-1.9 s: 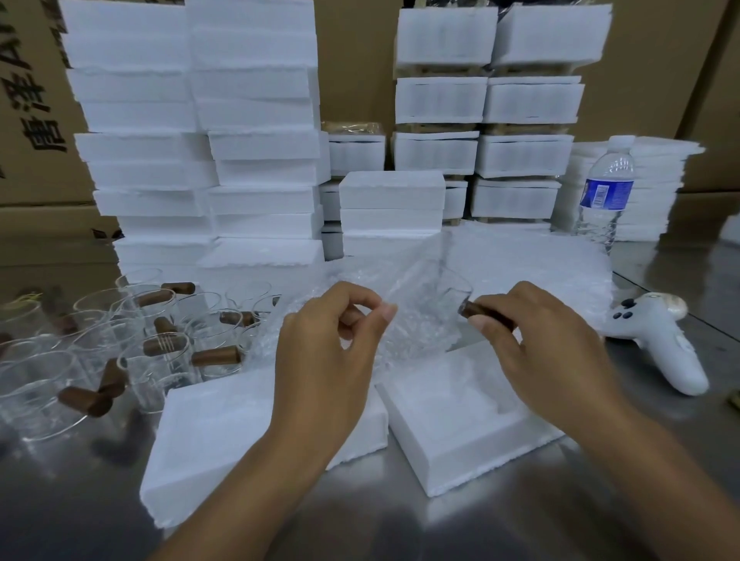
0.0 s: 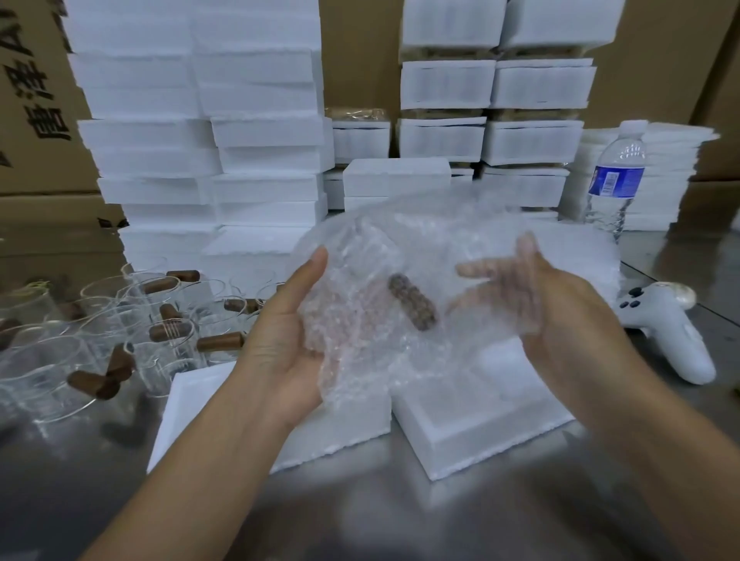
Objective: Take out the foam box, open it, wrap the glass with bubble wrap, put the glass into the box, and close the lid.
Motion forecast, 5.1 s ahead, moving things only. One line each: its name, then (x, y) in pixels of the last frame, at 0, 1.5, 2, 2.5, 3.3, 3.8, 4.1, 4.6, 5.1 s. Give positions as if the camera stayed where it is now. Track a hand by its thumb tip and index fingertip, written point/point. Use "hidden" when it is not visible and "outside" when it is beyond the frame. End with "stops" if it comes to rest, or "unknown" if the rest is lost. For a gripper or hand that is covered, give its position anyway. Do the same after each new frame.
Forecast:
glass cup with wooden handle: (364, 268) (360, 315) (378, 297) (385, 306) (399, 340) (418, 340) (409, 343) (406, 345) (399, 321)
bubble wrap bag: (410, 283) (393, 266) (402, 259) (416, 276) (427, 310) (426, 325) (411, 338) (413, 342) (411, 318)
left hand: (340, 256)/(379, 261) (316, 258)/(376, 253) (376, 278)/(403, 252) (414, 322)/(395, 261) (458, 356)/(453, 313) (474, 371)/(456, 280) (476, 376)/(466, 321) (461, 369)/(435, 289) (445, 349)/(427, 313)
right hand: (507, 234)/(445, 283) (495, 262)/(526, 206) (464, 281)/(442, 296) (478, 271)/(467, 294) (451, 299)/(434, 277) (448, 312)/(436, 313) (432, 315)/(430, 299) (436, 324)/(434, 306) (493, 257)/(470, 259)

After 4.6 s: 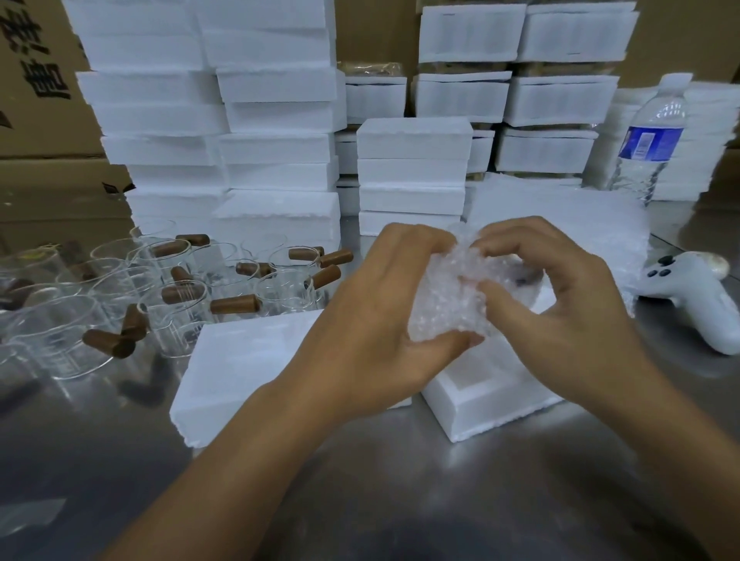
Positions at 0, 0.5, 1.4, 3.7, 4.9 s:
glass cup with wooden handle: (451, 291) (438, 270) (491, 311) (444, 322) (444, 322)
bubble wrap bag: (460, 287) (453, 266) (495, 311) (471, 334) (471, 334)
white foam box lid: (277, 370) (277, 370) (277, 370) (471, 211) (510, 258)
left hand: (489, 331)/(465, 245) (473, 310)/(453, 273) (481, 317)/(451, 288) (346, 208)/(351, 163) (390, 335)/(392, 281)
right hand: (465, 284)/(465, 263) (526, 214)/(501, 217) (531, 243)/(521, 263) (618, 191)/(532, 205) (579, 229)/(560, 238)

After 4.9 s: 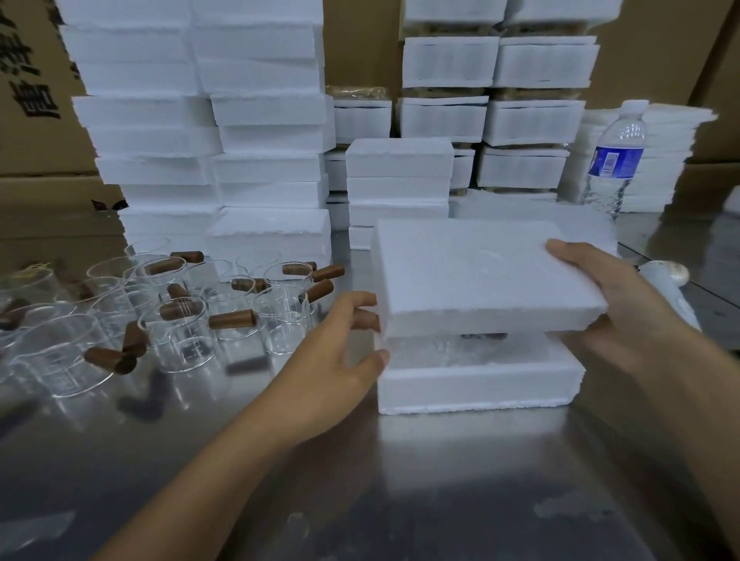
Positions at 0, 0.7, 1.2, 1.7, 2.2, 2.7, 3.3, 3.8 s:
white foam box base: (476, 376) (476, 376) (476, 376) (476, 376) (435, 383) (439, 385) (438, 385) (438, 377)
white foam box lid: (486, 275) (476, 307) (447, 310) (448, 314) (451, 317) (447, 319) (449, 321) (449, 314)
left hand: (382, 345)/(382, 294) (383, 289)/(380, 276) (348, 279)/(360, 251) (344, 285)/(350, 238) (341, 300)/(364, 279) (343, 296)/(360, 271) (345, 289)/(379, 287) (359, 306)/(371, 296)
right hand: (548, 246)/(532, 253) (516, 273)/(504, 293) (493, 284)/(469, 298) (488, 285)/(463, 296) (491, 273)/(467, 289) (490, 274)/(475, 294) (504, 270)/(472, 283) (488, 300)/(473, 326)

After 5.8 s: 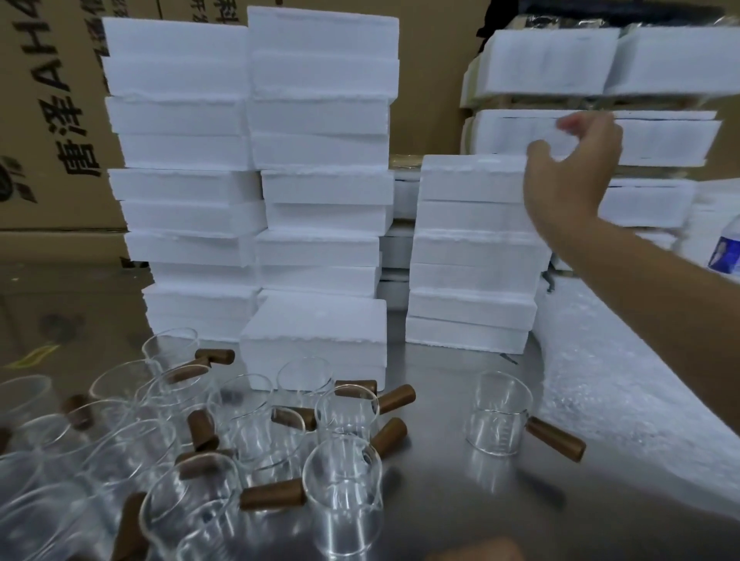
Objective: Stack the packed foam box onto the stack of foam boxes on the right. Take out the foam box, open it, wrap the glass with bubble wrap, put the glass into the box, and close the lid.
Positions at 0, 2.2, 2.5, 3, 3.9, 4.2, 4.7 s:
white foam box base: (314, 368) hidden (588, 514) outside outside outside outside
white foam box lid: (314, 330) hidden (624, 407) outside (676, 555) outside outside

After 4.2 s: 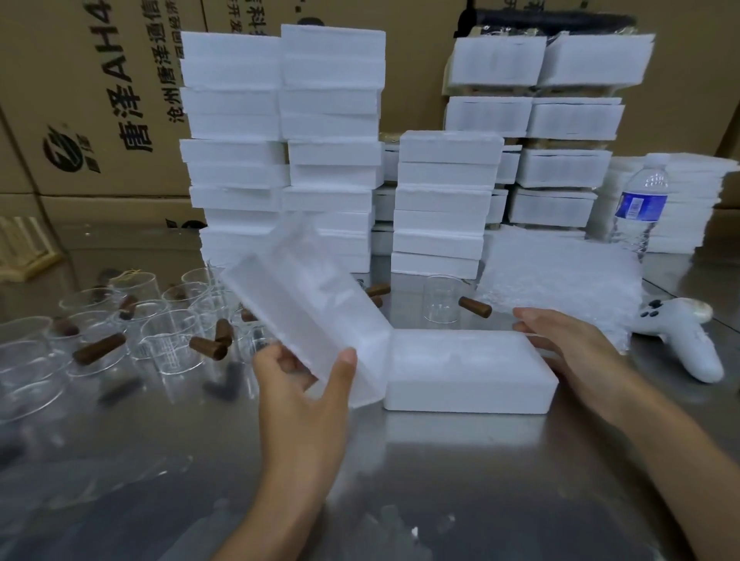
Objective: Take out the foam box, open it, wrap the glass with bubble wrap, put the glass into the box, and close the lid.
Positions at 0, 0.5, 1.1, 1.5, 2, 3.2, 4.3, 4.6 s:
white foam box base: (467, 370) (484, 372) (503, 388) (466, 391) stops
white foam box lid: (310, 312) (299, 368) (292, 373) stops
glass cup with wooden handle: (442, 300) (442, 300) (442, 300) (442, 300) (442, 300) (379, 284) (306, 228) (307, 230)
bubble wrap bag: hidden hidden hidden hidden hidden (544, 267) (375, 288) (373, 319)
left hand: (350, 341)/(306, 334) (345, 377)/(338, 372) (275, 406)/(310, 433) (343, 347)/(349, 338) (473, 370)/(477, 366) (362, 259)/(368, 259) (279, 217)/(317, 211) (281, 223)/(312, 217)
right hand: (514, 313)/(505, 315) (520, 350)/(511, 327) (533, 339)/(526, 322) (529, 329)/(523, 316) (473, 306)/(476, 291) (519, 292)/(528, 277) (373, 328)/(384, 330) (362, 347)/(370, 351)

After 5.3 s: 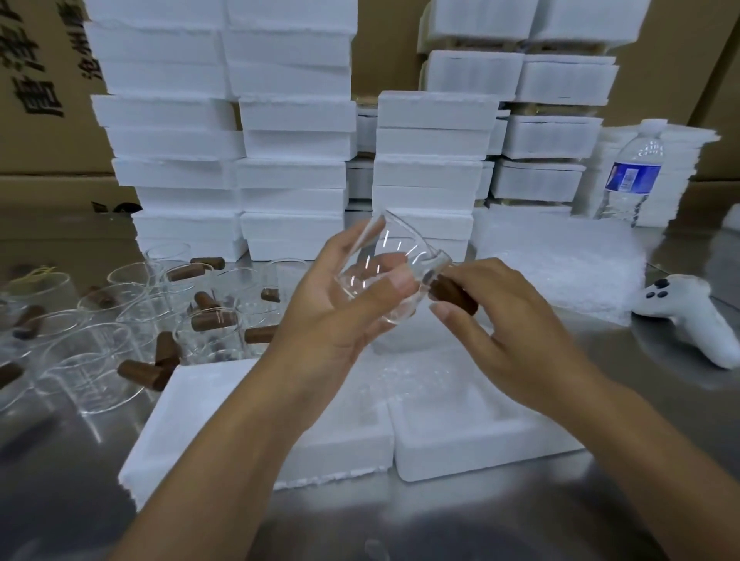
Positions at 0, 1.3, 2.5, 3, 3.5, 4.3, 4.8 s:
glass cup with wooden handle: (387, 266) (488, 204) hidden (408, 275) (366, 274) (368, 278) (419, 298)
bubble wrap bag: (399, 359) (383, 314) (489, 258) (488, 294) (435, 273) (443, 234) (476, 236)
left hand: (420, 278)/(389, 216) (391, 305)/(387, 323) (419, 254)/(430, 223) (399, 254)/(404, 271) (368, 255)/(371, 235) (407, 266)/(365, 237) (474, 344)/(414, 249)
right hand: (428, 298)/(420, 283) (496, 247)/(499, 233) unknown

